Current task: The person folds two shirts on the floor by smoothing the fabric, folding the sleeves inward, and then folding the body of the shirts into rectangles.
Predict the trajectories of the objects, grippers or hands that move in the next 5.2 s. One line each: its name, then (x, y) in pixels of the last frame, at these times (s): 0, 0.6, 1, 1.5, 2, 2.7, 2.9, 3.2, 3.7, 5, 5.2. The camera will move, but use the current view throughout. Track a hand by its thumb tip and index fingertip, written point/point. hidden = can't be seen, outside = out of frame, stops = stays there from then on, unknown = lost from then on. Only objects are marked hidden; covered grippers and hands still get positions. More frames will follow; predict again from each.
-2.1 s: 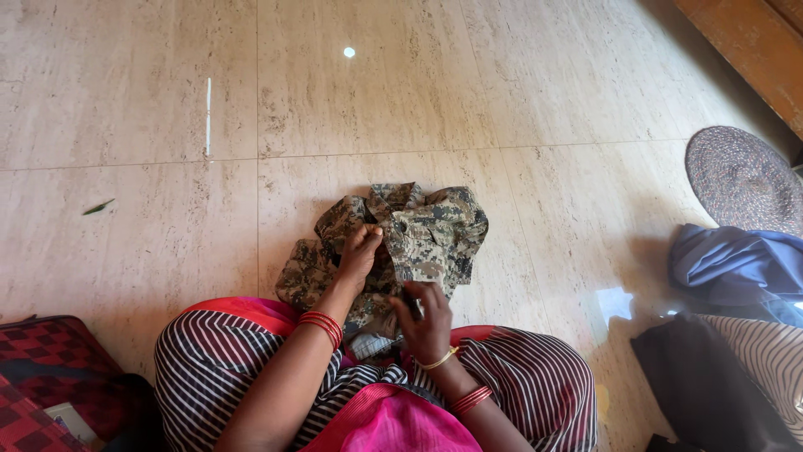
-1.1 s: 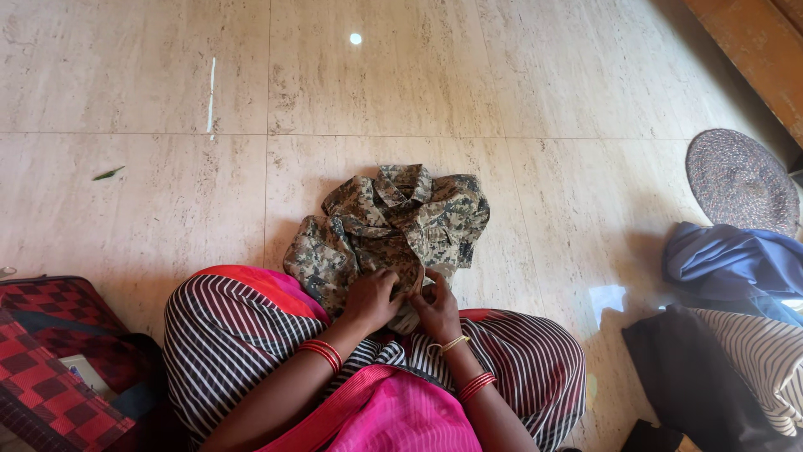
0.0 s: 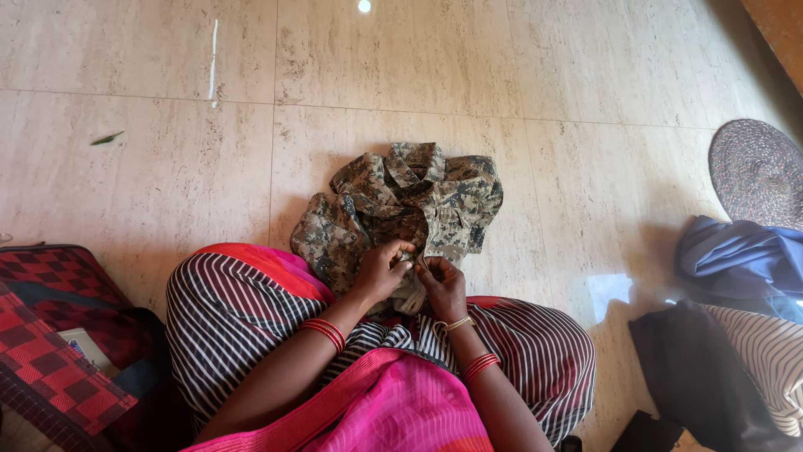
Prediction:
left hand: (409, 264)/(411, 249) (404, 264)/(408, 244) (402, 265)/(407, 246) (405, 265)/(402, 245) (406, 265)/(404, 242) (378, 217)/(383, 210) (363, 210)/(368, 200) (379, 202)/(375, 168) (375, 235)/(354, 208) (406, 248)/(406, 243) (405, 249)/(407, 237)
right hand: (419, 268)/(421, 266) (423, 268)/(417, 266) (412, 272)/(412, 271) (409, 275)/(414, 271) (417, 268)/(414, 269) (398, 280)/(438, 237) (461, 254)/(467, 244) (518, 245)/(522, 233) (400, 257)/(408, 240) (420, 255)/(422, 246) (423, 252)/(425, 249)

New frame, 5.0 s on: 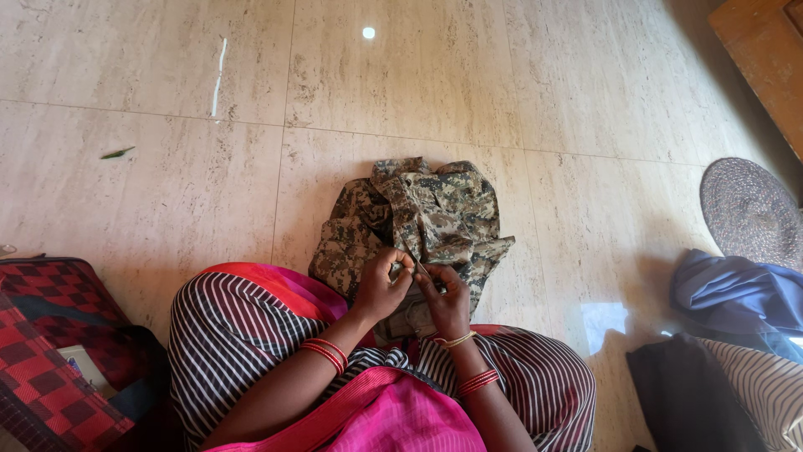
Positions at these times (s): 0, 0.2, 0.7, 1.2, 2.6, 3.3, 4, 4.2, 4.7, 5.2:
left hand: (408, 268)/(408, 263) (408, 269)/(409, 257) (408, 267)/(406, 252) (411, 270)/(411, 260) (405, 260)/(396, 246) (385, 252)/(387, 238) (386, 279)/(386, 274) (388, 277)/(388, 271) (394, 276)/(391, 269) (405, 309)/(410, 293)
right hand: (422, 276)/(424, 267) (425, 273)/(427, 270) (418, 277)/(418, 270) (421, 278)/(420, 274) (423, 269)/(421, 265) (404, 287)/(421, 258) (417, 275)/(418, 274) (423, 272)/(416, 277) (427, 271)/(419, 274) (436, 292)/(425, 290)

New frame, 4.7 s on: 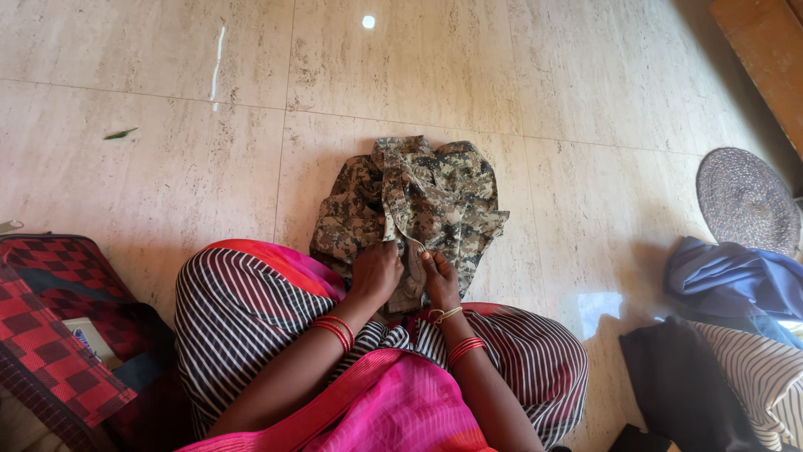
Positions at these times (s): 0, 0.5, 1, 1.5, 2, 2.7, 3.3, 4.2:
left hand: (394, 260)/(390, 253) (404, 291)/(409, 276) (406, 271)/(406, 250) (407, 269)/(403, 248) (402, 270)/(404, 249) (401, 267)/(402, 247) (404, 248)/(392, 231) (387, 264)/(387, 260)
right hand: (426, 256)/(419, 259) (435, 275)/(424, 273) (415, 274)/(416, 267) (420, 275)/(415, 268) (414, 276)/(416, 273) (407, 276)/(412, 272) (414, 269)/(420, 263) (414, 267)/(419, 267)

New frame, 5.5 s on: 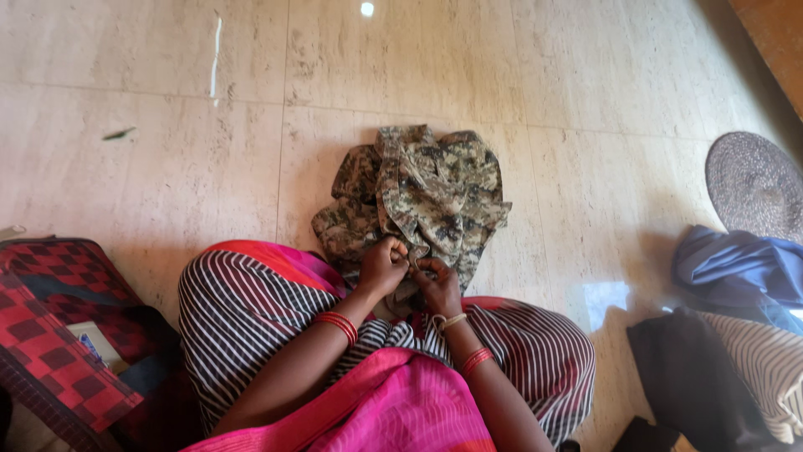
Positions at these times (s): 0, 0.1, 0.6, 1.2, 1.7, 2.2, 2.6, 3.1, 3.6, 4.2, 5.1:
left hand: (404, 261)/(402, 253) (404, 264)/(401, 255) (417, 263)/(416, 255) (422, 262)/(427, 252) (417, 264)/(423, 254) (417, 264)/(420, 250) (414, 264)/(429, 249) (407, 263)/(418, 240) (409, 253)/(417, 245) (411, 252)/(417, 248) (372, 214)/(381, 209)
right hand: (414, 273)/(417, 266) (411, 277)/(417, 268) (413, 271)/(421, 263) (420, 267)/(426, 259) (424, 265)/(429, 261) (428, 265)/(430, 261) (424, 265)/(426, 260) (421, 268)/(418, 260) (423, 267)/(425, 260) (421, 263)/(427, 252) (374, 304)/(414, 243)

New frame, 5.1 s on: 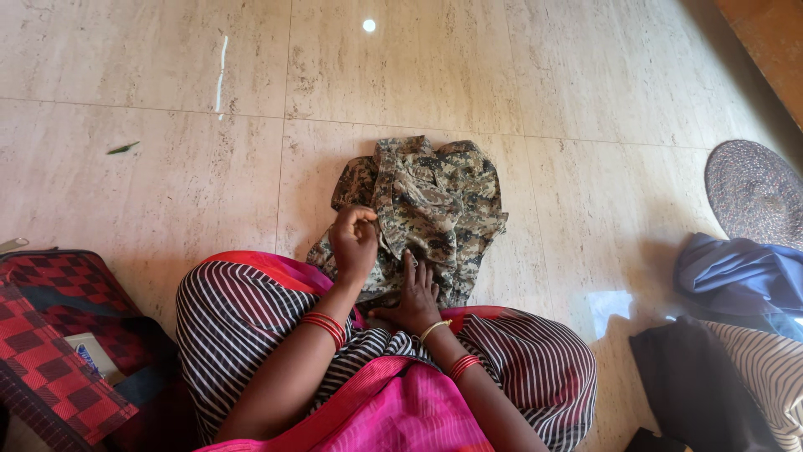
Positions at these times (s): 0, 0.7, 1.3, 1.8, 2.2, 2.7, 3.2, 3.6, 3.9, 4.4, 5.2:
camouflage shirt: (412, 220) (422, 216) (399, 209) (400, 175) (410, 191) (410, 189) (408, 204) (409, 204) (409, 197) (391, 199) (396, 206)
left hand: (369, 222)/(377, 217) (363, 227)/(368, 218) (253, 178)/(260, 169) (299, 108)/(262, 64) (354, 213)/(330, 220) (362, 231)/(350, 239) (291, 157)/(300, 155) (352, 165)/(327, 130) (379, 236)/(350, 226) (348, 219)/(304, 202) (393, 251)/(383, 220)
right hand: (372, 312)/(411, 250) (436, 271)/(425, 256) (499, 254)/(499, 239) (591, 245)/(574, 234) (483, 248)/(484, 243) (425, 273)/(431, 248) (505, 254)/(499, 244) (451, 289)/(452, 287) (442, 264)/(449, 261) (453, 270)/(452, 260) (555, 241)/(556, 242)

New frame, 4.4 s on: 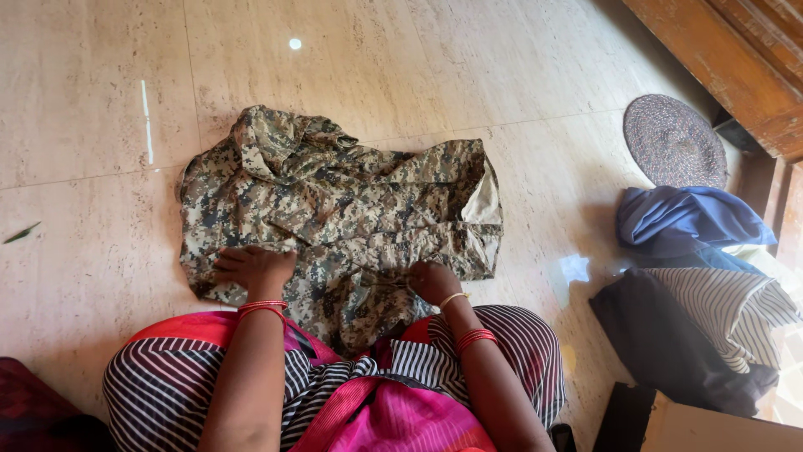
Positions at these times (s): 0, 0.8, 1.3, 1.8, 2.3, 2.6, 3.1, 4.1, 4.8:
camouflage shirt: (336, 220) (344, 225) (347, 223) (348, 233) (348, 224) (344, 214) (333, 201) (346, 199) (338, 207)
left hand: (296, 249)/(246, 241) (349, 272)/(333, 242) (352, 298)/(348, 294) (326, 234)/(323, 228) (325, 164)/(309, 129) (286, 162)/(252, 129) (283, 267)/(263, 244) (252, 271)/(254, 255) (247, 237)/(239, 232)
right hand: (413, 278)/(411, 267) (508, 226)/(509, 227) (434, 235)/(437, 235) (383, 263)/(401, 231) (372, 277)/(390, 231) (383, 264)/(392, 221) (436, 242)/(435, 230) (504, 262)/(500, 265) (439, 258)/(443, 260)

